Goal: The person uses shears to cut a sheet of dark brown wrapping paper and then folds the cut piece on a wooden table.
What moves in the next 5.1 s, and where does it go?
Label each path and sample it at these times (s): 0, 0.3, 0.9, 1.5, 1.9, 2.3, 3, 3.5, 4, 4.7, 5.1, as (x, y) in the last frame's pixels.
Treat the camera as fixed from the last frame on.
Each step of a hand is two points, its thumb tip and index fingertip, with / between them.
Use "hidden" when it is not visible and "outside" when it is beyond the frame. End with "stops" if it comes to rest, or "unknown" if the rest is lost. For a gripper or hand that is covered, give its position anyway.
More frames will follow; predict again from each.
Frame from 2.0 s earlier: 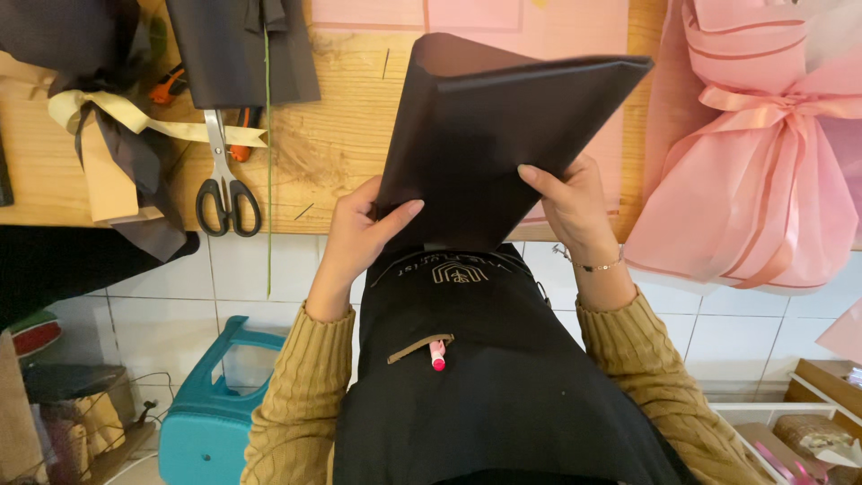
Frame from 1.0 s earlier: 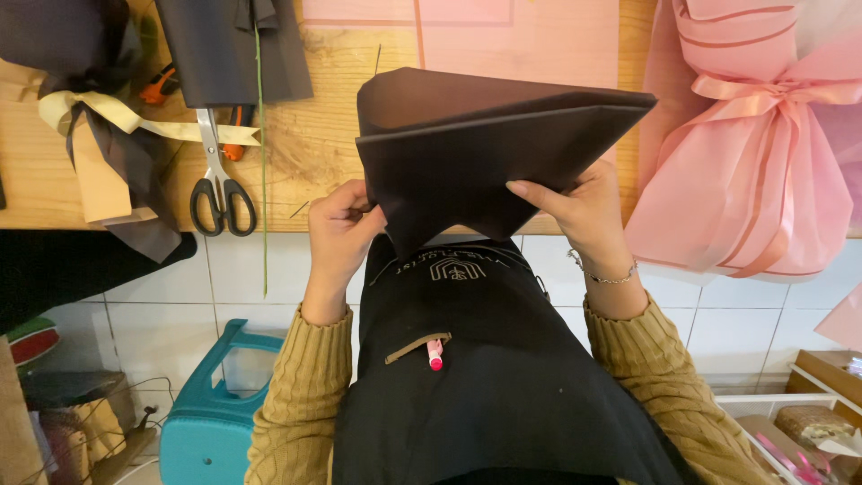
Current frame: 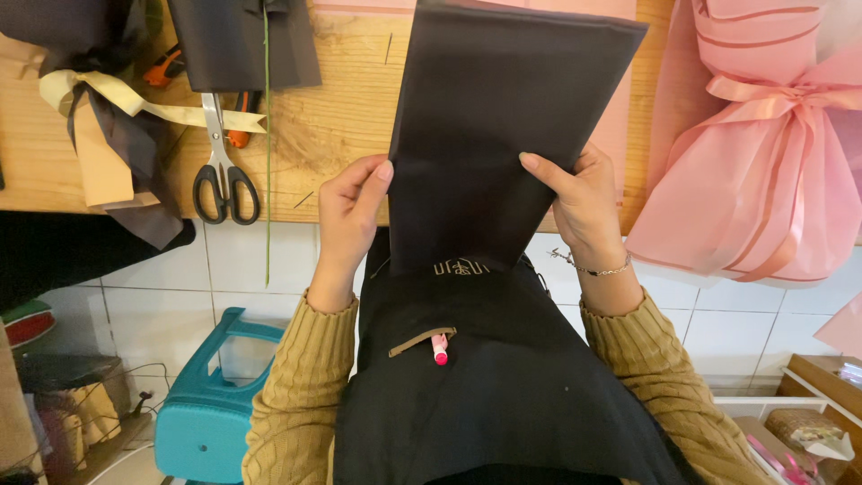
dark brown wrapping paper: (492, 132) (495, 130) (496, 131) (494, 140) (498, 128) (486, 136) (498, 117) (477, 117) stops
left hand: (384, 164)/(397, 156) (388, 166)/(401, 157) (387, 168)/(398, 157) (404, 178)/(401, 167) (418, 175)/(412, 156) (417, 161)/(413, 159) (507, 100)/(522, 71) (497, 126)/(486, 76) (494, 128)/(485, 77) (496, 126)/(481, 74) (490, 124)/(478, 73)
right hand: (523, 154)/(539, 141) (525, 150)/(539, 137) (523, 152)/(541, 135) (519, 165)/(539, 147) (520, 151)/(541, 137) (560, 145)/(690, 66) (550, 124)/(556, 133) (529, 146)/(533, 155) (494, 112)/(497, 55) (498, 120)/(509, 60) (495, 112)/(503, 58)

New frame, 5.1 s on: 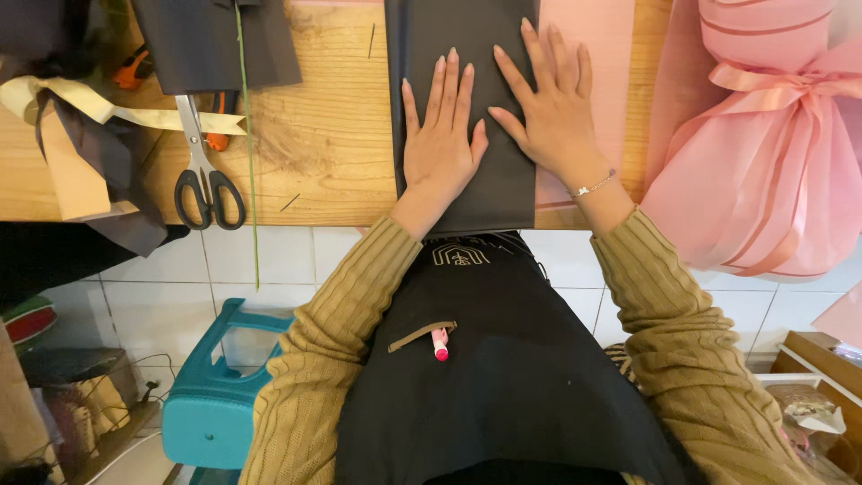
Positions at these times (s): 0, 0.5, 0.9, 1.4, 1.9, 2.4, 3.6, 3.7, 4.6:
right hand: (488, 107)/(495, 49) (545, 92)/(551, 56) (534, 102)/(526, 72) (530, 107)/(525, 72) (534, 111)/(524, 69) (528, 109)/(526, 70) (496, 133)/(501, 85) (491, 143)/(499, 82) (500, 130)/(516, 63)

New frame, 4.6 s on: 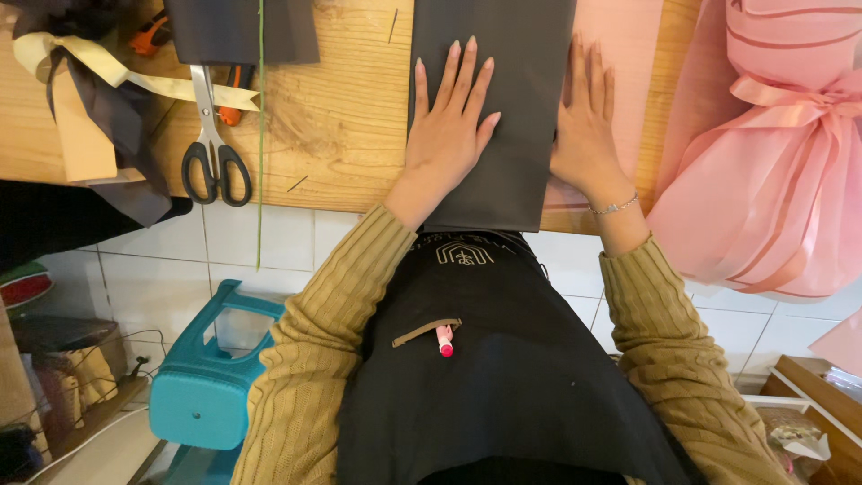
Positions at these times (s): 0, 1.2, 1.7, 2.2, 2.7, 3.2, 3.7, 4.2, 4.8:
left hand: (499, 112)/(490, 57) (490, 95)/(479, 43) (506, 99)/(478, 40) (499, 99)/(475, 38) (499, 99)/(476, 39) (490, 102)/(465, 38) (490, 109)/(466, 46) stops
right hand: (518, 126)/(540, 58) (514, 129)/(546, 49) (517, 121)/(552, 46) (514, 122)/(526, 61) (556, 127)/(560, 50) (549, 133)/(552, 56) (555, 102)/(569, 56) (495, 122)/(504, 67) (496, 115)/(508, 60)

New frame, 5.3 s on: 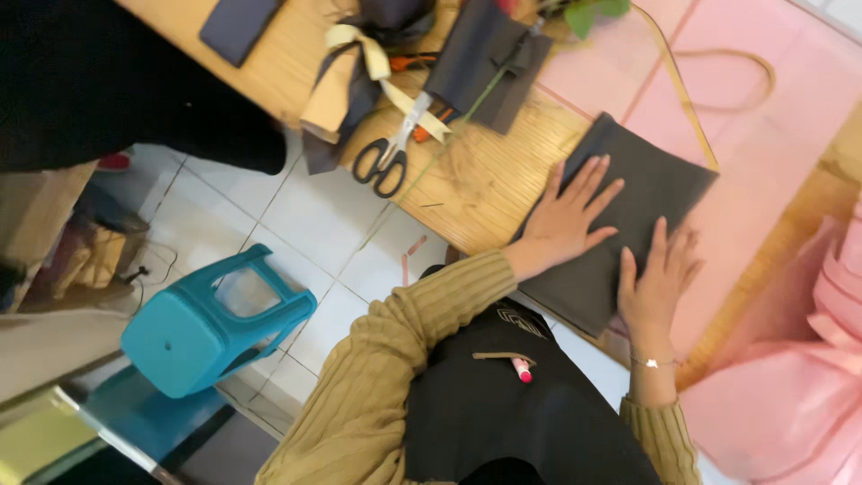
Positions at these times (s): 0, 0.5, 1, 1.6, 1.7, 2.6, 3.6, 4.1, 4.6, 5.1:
dark brown wrapping paper: (616, 221) (608, 220) (611, 221) (624, 221) (619, 220) (605, 218) (595, 226) (594, 220) (601, 225) (604, 225)
black-handled shears: (397, 140) (397, 140) (397, 140) (397, 140) (397, 140) (406, 140) (391, 200) (437, 311) (450, 324) (451, 325)
left hand: (617, 230)/(622, 179) (621, 228)/(626, 179) (624, 226)/(629, 178) (595, 225)/(607, 181) (590, 224)/(607, 179) (391, 163)/(374, 143) (394, 249)/(375, 239) (435, 349)/(432, 344) (442, 361)/(444, 369) (443, 363)/(448, 370)
right hand: (624, 252)/(661, 219) (617, 246)/(664, 212) (617, 247)/(674, 208) (595, 225)/(628, 183) (583, 212)/(608, 173) (534, 254)/(587, 173) (531, 269)/(586, 180) stops

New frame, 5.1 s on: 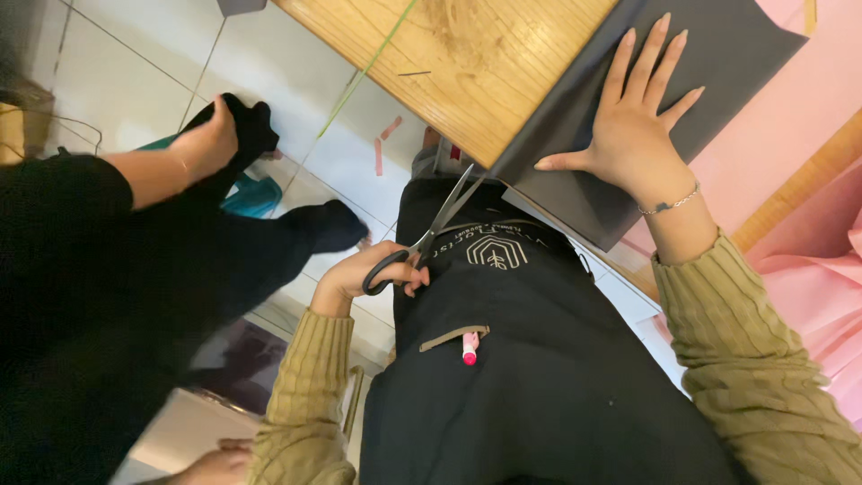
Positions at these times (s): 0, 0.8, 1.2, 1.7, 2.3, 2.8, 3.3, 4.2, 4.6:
dark brown wrapping paper: (644, 105) (645, 106) (641, 111) (640, 114) (640, 118) (647, 107) (662, 106) (647, 101) (643, 104)
black-handled shears: (432, 233) (440, 224) (464, 208) (472, 206) (479, 197) (512, 157) (578, 81) (497, 4) (506, 8)
left hand: (422, 277)/(428, 283) (434, 263)/(440, 271) (459, 246)/(464, 260) (468, 245)/(471, 257) (472, 239)/(468, 253) (505, 203)/(506, 216) (567, 132)/(564, 148) (463, 73)/(451, 29) (479, 67)/(470, 36)

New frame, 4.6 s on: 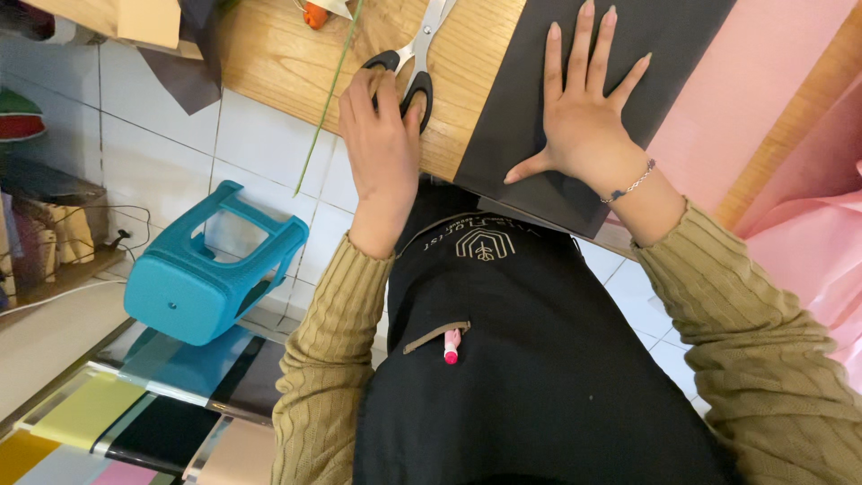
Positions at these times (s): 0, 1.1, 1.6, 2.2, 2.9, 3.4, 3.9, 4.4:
dark brown wrapping paper: (586, 92) (598, 125) (651, 90) (612, 101) (606, 101) (595, 100) (593, 108) (594, 112)
black-handled shears: (419, 46) (428, 53) (428, 53) (428, 53) (423, 47) (426, 167) (423, 273) (430, 261)
left hand: (415, 101)/(396, 78) (489, 170)/(480, 181) (516, 155)/(514, 103) (557, 136)/(583, 116) (422, 108)/(405, 78) (412, 223)/(412, 195) (409, 318)/(426, 316) (419, 312)/(434, 311)
right hand: (504, 186)/(558, 25) (573, 152)/(587, 1) (756, 64)/(782, 58) (668, 112)/(692, 113) (516, 127)/(573, 34) (497, 162)/(568, 33) (491, 178)/(565, 42) (492, 178)/(563, 45)

